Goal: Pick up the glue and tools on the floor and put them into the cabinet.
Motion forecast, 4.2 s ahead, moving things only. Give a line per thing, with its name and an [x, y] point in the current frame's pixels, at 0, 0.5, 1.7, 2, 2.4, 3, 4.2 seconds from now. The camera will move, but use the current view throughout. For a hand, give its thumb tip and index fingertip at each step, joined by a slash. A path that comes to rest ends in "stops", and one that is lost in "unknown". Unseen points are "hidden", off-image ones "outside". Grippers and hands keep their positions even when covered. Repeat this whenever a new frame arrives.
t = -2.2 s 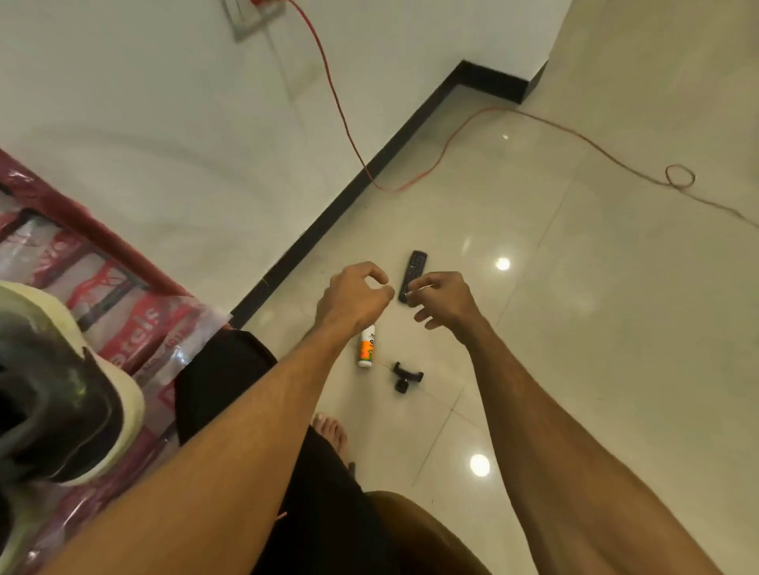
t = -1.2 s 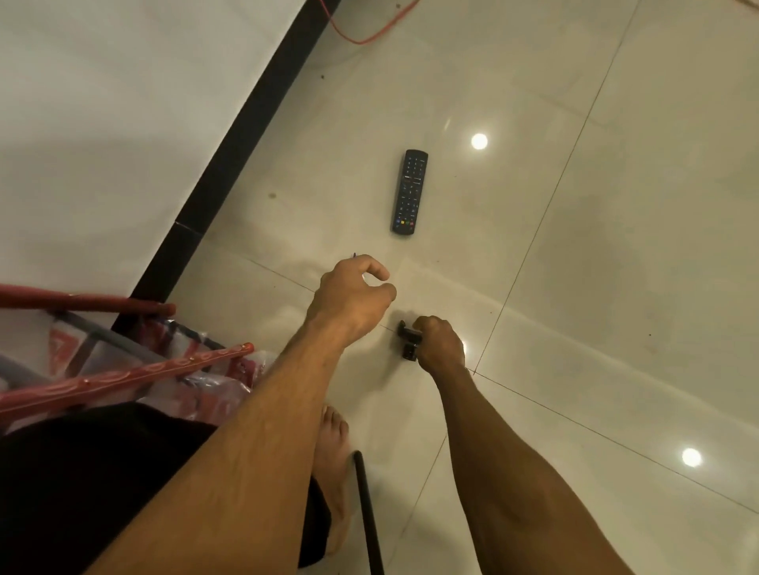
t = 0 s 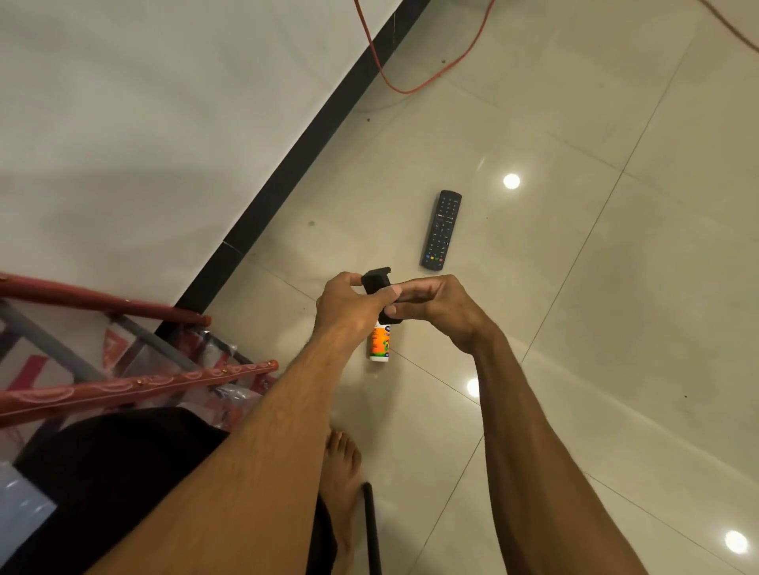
black phone holder clamp: [379, 292] [352, 283] [311, 274] [281, 271] hidden hidden hidden
white and orange glue bottle with blue cap: [379, 332] [379, 332] [363, 292] [350, 268] [201, 273] hidden hidden
left hand: [398, 283]/[370, 280] [366, 285]/[343, 277] [323, 273]/[297, 261] [301, 280]/[230, 248] unknown
right hand: [392, 313]/[385, 295] [400, 298]/[404, 294] [349, 313]/[368, 300] [333, 295]/[355, 276] [179, 325]/[258, 248] unknown

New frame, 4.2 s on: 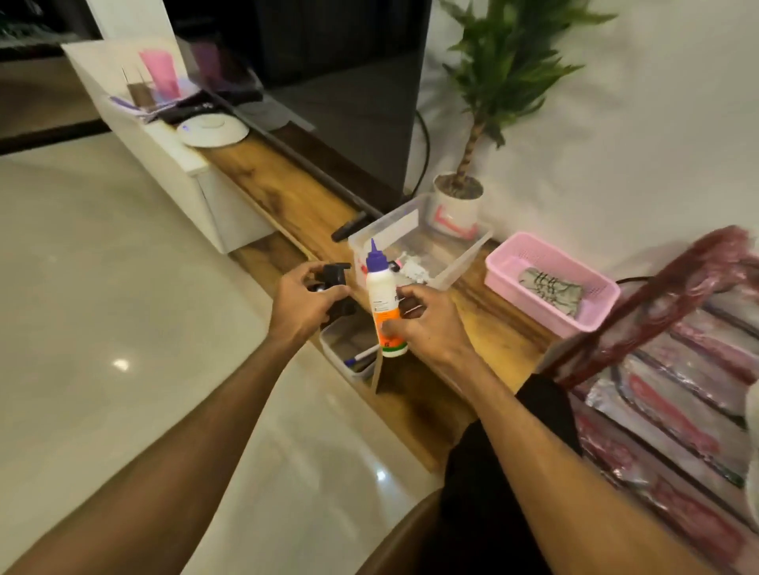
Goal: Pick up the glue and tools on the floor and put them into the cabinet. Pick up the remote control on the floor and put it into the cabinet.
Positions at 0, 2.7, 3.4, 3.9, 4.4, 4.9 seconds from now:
black phone holder clamp: [333, 285] [345, 331] [343, 348] [343, 348] hidden hidden
white and orange glue bottle with blue cap: [384, 303] [360, 344] [370, 360] [386, 386] hidden hidden
left hand: [348, 287]/[334, 268] [350, 334]/[338, 331] [336, 335]/[338, 328] [404, 281]/[413, 271] outside outside
right hand: [376, 323]/[387, 294] [349, 356]/[354, 358] [347, 344]/[347, 331] [436, 311]/[438, 287] outside unknown

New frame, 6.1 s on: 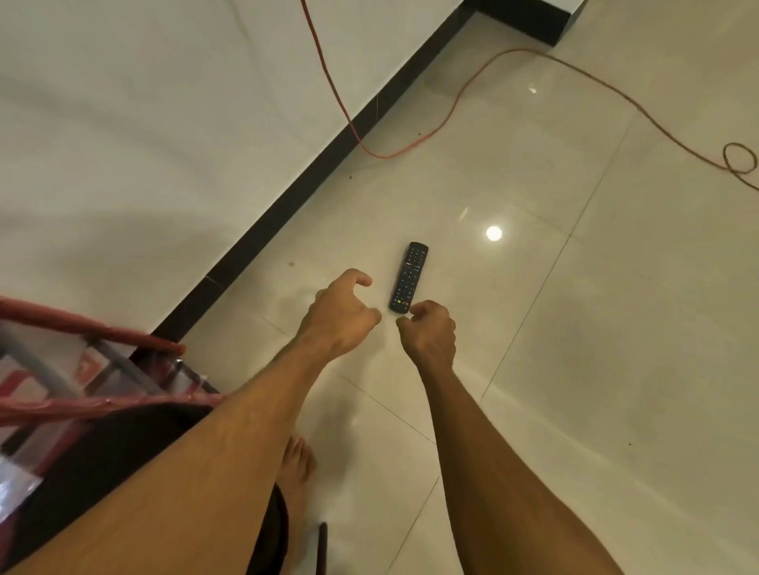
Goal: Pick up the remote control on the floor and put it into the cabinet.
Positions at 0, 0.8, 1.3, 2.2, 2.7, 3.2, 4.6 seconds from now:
black remote control: [408, 277] [408, 271] [399, 279] [251, 147] hidden hidden hidden
left hand: [380, 311]/[371, 278] [352, 295]/[345, 274] [347, 295]/[340, 274] outside unknown
right hand: [405, 320]/[411, 307] [386, 295]/[413, 295] [380, 300]/[391, 305] [175, 272]/[232, 230] unknown

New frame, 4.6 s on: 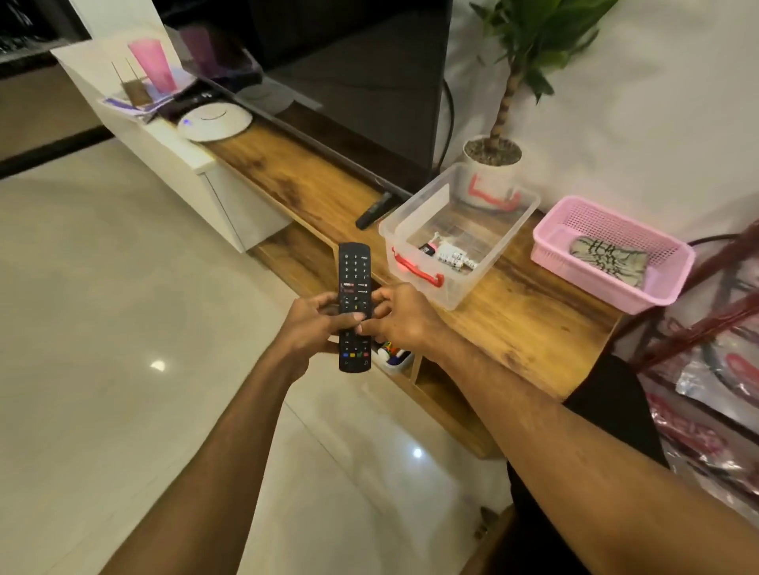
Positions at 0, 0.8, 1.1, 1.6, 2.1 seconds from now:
black remote control: [355, 307] [369, 333] [381, 329] [385, 324] [384, 322]
left hand: [363, 320]/[360, 305] [370, 345]/[361, 332] [380, 341]/[376, 332] [379, 333]/[371, 320] [372, 333]/[374, 324]
right hand: [357, 329]/[360, 308] [381, 368]/[386, 350] [380, 356]/[385, 339] [382, 355]/[395, 342] [380, 355]/[393, 341]

